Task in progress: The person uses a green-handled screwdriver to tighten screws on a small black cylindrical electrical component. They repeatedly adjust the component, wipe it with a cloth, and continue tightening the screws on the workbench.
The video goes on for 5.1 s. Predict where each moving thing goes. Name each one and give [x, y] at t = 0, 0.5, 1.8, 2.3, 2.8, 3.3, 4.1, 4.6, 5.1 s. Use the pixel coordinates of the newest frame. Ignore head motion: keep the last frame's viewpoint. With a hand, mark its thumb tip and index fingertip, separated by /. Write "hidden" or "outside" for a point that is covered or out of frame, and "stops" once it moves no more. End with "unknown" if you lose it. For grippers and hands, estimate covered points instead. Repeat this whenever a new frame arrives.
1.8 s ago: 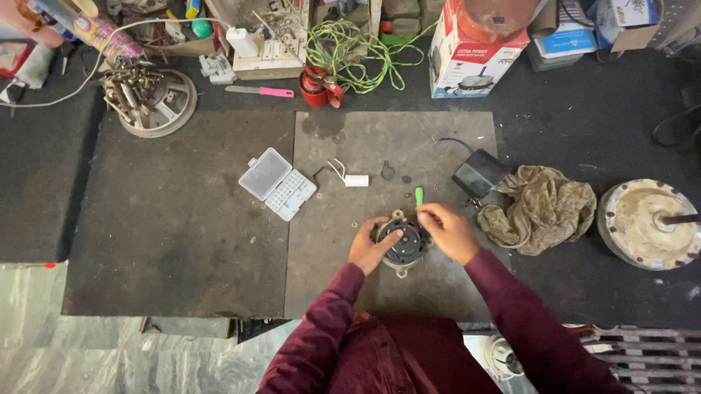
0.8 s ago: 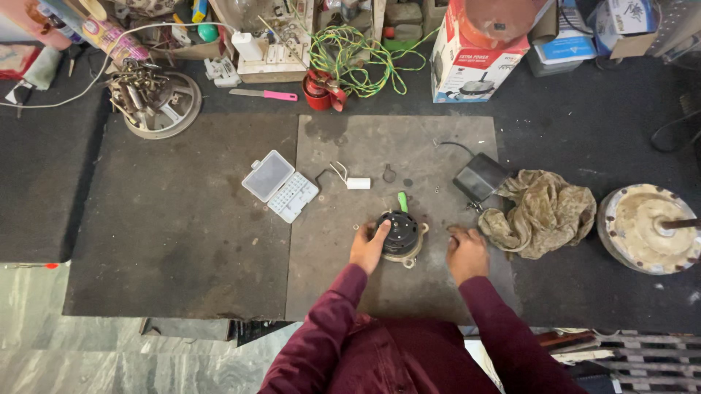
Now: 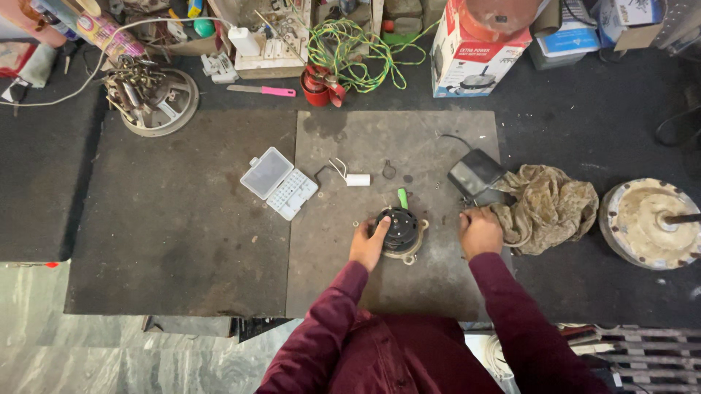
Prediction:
black cylindrical motor with metal flange: [400, 232] [398, 233] [384, 196] [389, 194] [391, 195] [403, 203] [388, 207] [390, 216] [400, 230]
long thin metal bolt: hidden [447, 236] [404, 216] [407, 208] [409, 205] [414, 221] [403, 224] hidden hidden
left hand: [385, 221]/[379, 223] [383, 227]/[371, 219] [387, 208]/[365, 172] [389, 207]/[378, 171] [392, 210]/[382, 175] [403, 230]/[410, 194] [392, 231]/[373, 188] [392, 241]/[376, 195] [396, 252]/[396, 204]
right hand: [460, 215]/[465, 211] [442, 247]/[460, 233] [412, 235]/[412, 222] [416, 224]/[415, 214] [419, 218]/[418, 210] [418, 219]/[424, 209] [408, 222]/[404, 227] [397, 237]/[416, 194] [397, 252]/[412, 208]

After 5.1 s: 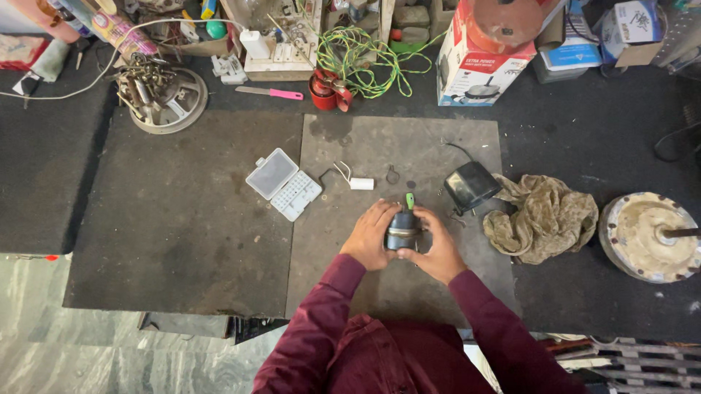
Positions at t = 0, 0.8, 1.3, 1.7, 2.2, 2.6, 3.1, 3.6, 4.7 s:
left hand: [398, 254]/[399, 207] [407, 263]/[408, 227] stops
right hand: [399, 253]/[415, 211] [430, 209]/[430, 195] [438, 213]/[437, 205] [420, 226]/[417, 218] [419, 229]/[415, 219] [421, 227]/[416, 218] [418, 227]/[415, 221] stops

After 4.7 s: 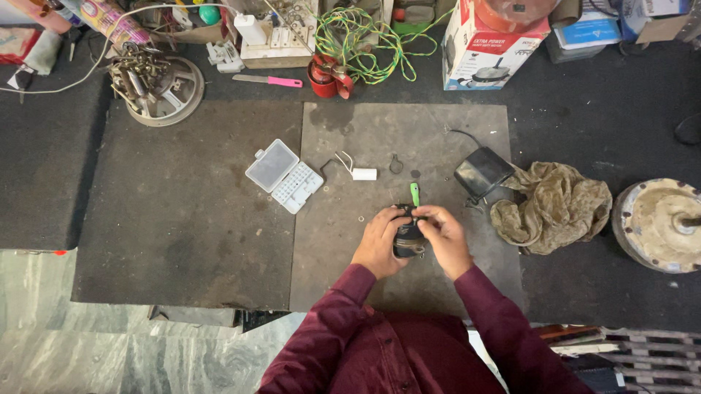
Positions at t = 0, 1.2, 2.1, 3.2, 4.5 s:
green-handled screwdriver: [415, 198] [428, 200] [436, 218] [428, 219] [432, 225]
right hand: [420, 224]/[418, 212] [420, 203]/[430, 195] [428, 223]/[428, 208] [421, 212]/[414, 209] [414, 222]/[417, 217]

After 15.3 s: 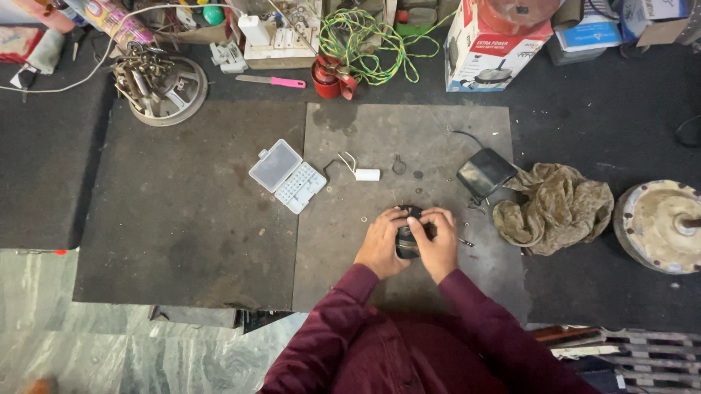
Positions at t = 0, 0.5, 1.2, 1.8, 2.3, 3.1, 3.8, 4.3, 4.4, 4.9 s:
black cylindrical motor with metal flange: [409, 234] [408, 233] [409, 234] [409, 233] [410, 233] [417, 252] [402, 260] [400, 246] stops
left hand: [408, 254]/[407, 220] [409, 253]/[406, 219] [409, 254]/[407, 219] [411, 255]/[406, 220] [408, 253]/[406, 219] [399, 238]/[392, 233] [403, 249]/[399, 235] [389, 223]/[386, 223] [387, 223]/[382, 223] [367, 221]/[374, 215]
right hand: [412, 222]/[421, 222] [409, 222]/[420, 219] [413, 222]/[420, 220] [418, 225]/[415, 219] [421, 222]/[420, 214] [434, 257]/[426, 231] [408, 248]/[409, 230] [476, 209]/[477, 202] [479, 208]/[483, 197] [469, 211]/[472, 203]

